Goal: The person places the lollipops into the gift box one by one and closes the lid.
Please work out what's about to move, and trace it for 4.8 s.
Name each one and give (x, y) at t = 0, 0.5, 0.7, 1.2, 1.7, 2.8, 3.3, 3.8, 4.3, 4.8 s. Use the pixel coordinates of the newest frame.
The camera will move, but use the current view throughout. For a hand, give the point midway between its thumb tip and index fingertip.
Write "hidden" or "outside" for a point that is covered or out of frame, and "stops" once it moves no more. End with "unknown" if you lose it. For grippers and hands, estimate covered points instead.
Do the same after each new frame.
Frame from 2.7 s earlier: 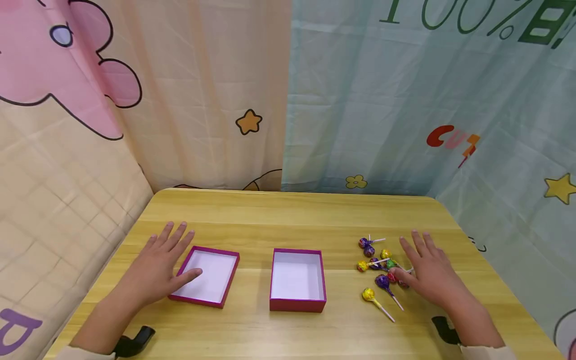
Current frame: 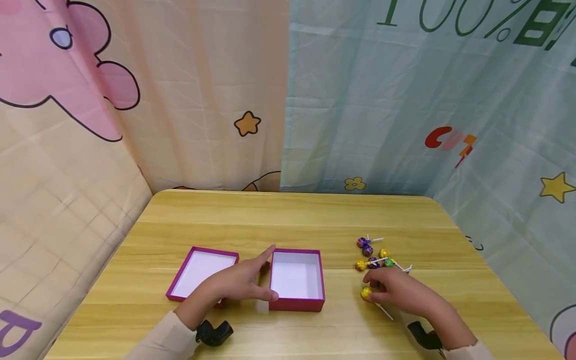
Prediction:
yellow lollipop: (366, 293) (366, 293) (365, 293) (360, 287) (351, 275) (335, 269) (325, 260) (304, 263) (293, 268) (286, 277)
right hand: (363, 295) (362, 298) (362, 297) (358, 292) (348, 279) (333, 274) (322, 265) (302, 268) (290, 273) (285, 280)

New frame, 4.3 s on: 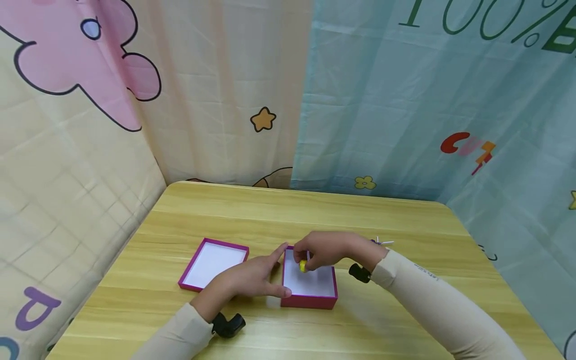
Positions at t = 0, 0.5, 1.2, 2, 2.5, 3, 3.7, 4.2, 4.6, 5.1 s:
yellow lollipop: (303, 265) (295, 273) (291, 285) (288, 289) (287, 290) (287, 294) (287, 299) stops
right hand: (300, 270) (294, 277) (289, 288) (288, 291) (289, 293) (289, 296) (294, 285) (309, 269) (330, 259) (353, 254)

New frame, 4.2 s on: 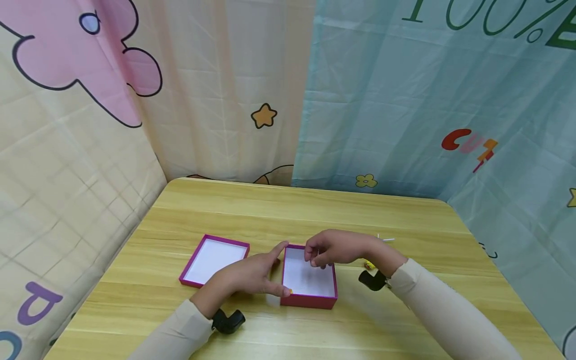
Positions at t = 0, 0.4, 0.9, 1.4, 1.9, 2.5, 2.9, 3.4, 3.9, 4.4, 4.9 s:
yellow and red lollipop: (369, 265) (369, 265) (369, 265) (369, 265) (368, 263) (366, 264) (362, 260) (347, 257) (331, 253) (314, 258) (301, 266)
right hand: (309, 266) (330, 256) (354, 251) (365, 261) (368, 266) (366, 266) (361, 264) (346, 261) (329, 258) (311, 262) (298, 271)

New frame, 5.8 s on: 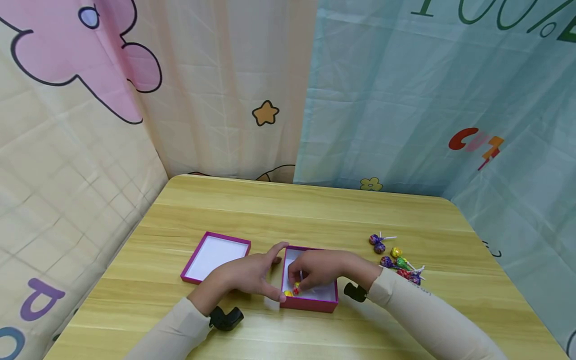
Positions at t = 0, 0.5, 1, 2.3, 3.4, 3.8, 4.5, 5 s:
right hand: (295, 290) (295, 293) (295, 292) (298, 290) (342, 264) (369, 269) (390, 279) (390, 281)

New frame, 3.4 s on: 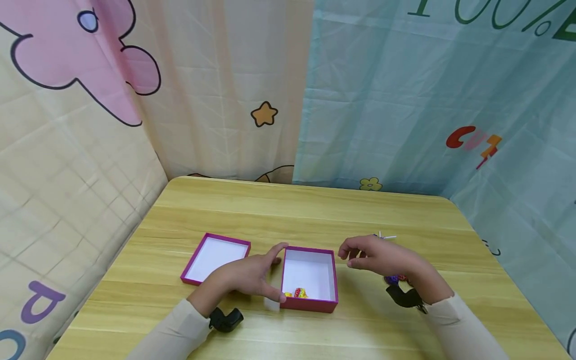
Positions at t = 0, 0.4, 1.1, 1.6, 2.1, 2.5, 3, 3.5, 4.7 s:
purple lollipop: (392, 278) (392, 278) (392, 278) (392, 278) (390, 282) (387, 285) (385, 288) (381, 285) (363, 272)
right hand: (342, 263) (369, 267) (390, 278) (390, 280) (389, 280) (383, 283) (381, 290) (375, 285) (361, 274)

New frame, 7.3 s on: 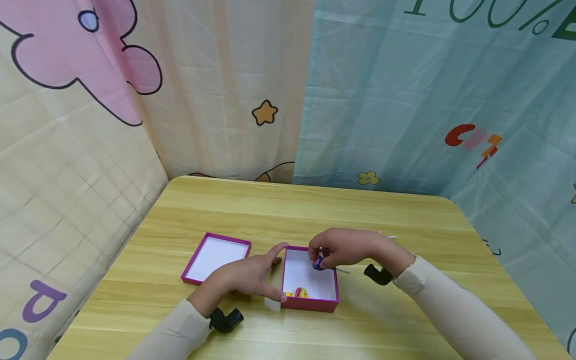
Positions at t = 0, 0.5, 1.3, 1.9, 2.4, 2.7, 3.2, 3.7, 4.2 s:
purple lollipop: (319, 263) (309, 267) (301, 273) (297, 278) (297, 280) (297, 280) (295, 282) (291, 285) (290, 286)
right hand: (315, 268) (305, 271) (296, 277) (293, 281) (293, 284) (294, 281) (292, 282) stops

